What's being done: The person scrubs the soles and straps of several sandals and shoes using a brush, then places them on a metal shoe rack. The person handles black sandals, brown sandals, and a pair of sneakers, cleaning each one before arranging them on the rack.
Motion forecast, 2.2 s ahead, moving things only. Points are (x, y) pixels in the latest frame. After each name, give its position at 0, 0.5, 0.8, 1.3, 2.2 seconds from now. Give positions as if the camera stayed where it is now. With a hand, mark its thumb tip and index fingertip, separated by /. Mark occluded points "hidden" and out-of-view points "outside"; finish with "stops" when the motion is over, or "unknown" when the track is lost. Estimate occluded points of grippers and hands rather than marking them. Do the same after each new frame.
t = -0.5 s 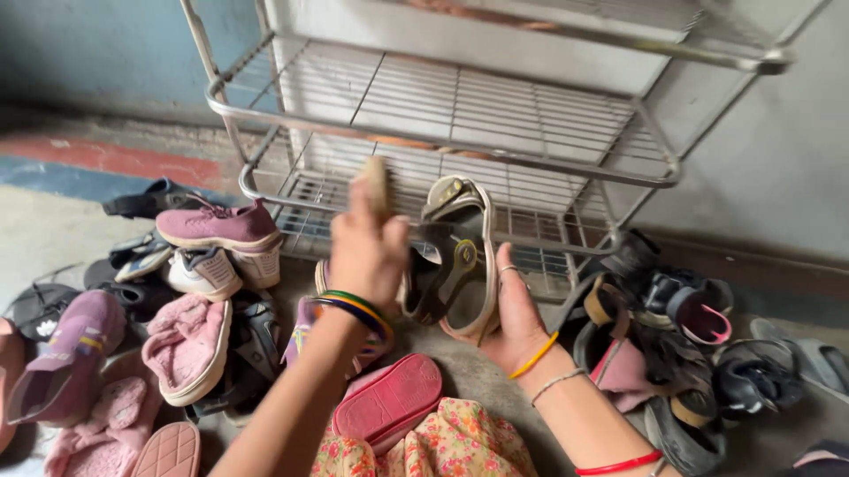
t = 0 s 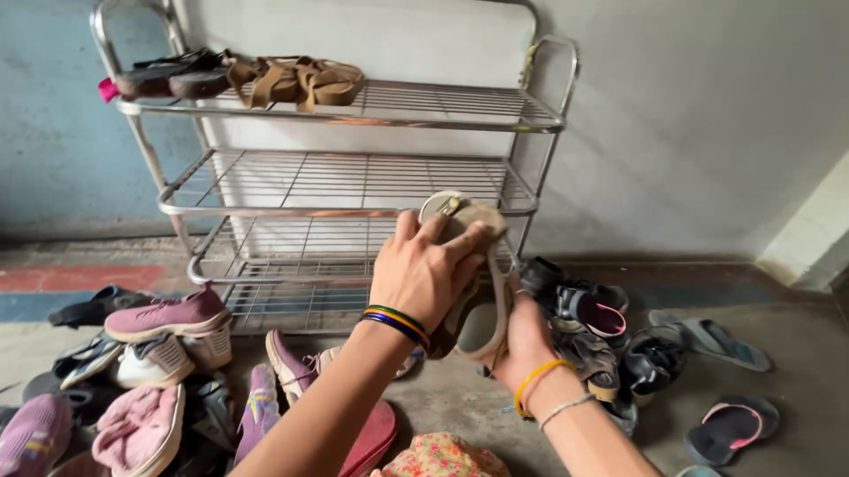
olive and cream sandal: (474, 282) (533, 242) (553, 238) (530, 215) (526, 216)
wooden scrub brush: (464, 238) (551, 219) (579, 221) (561, 221) (570, 250)
left hand: (478, 264)/(484, 230) (565, 246)/(573, 217) (581, 246)/(591, 218) (556, 248)/(571, 216) (565, 284)/(586, 244)
right hand: (512, 274)/(473, 276) (579, 243)/(539, 239) (594, 237)/(553, 231) (581, 223)/(548, 222) (570, 229)/(532, 228)

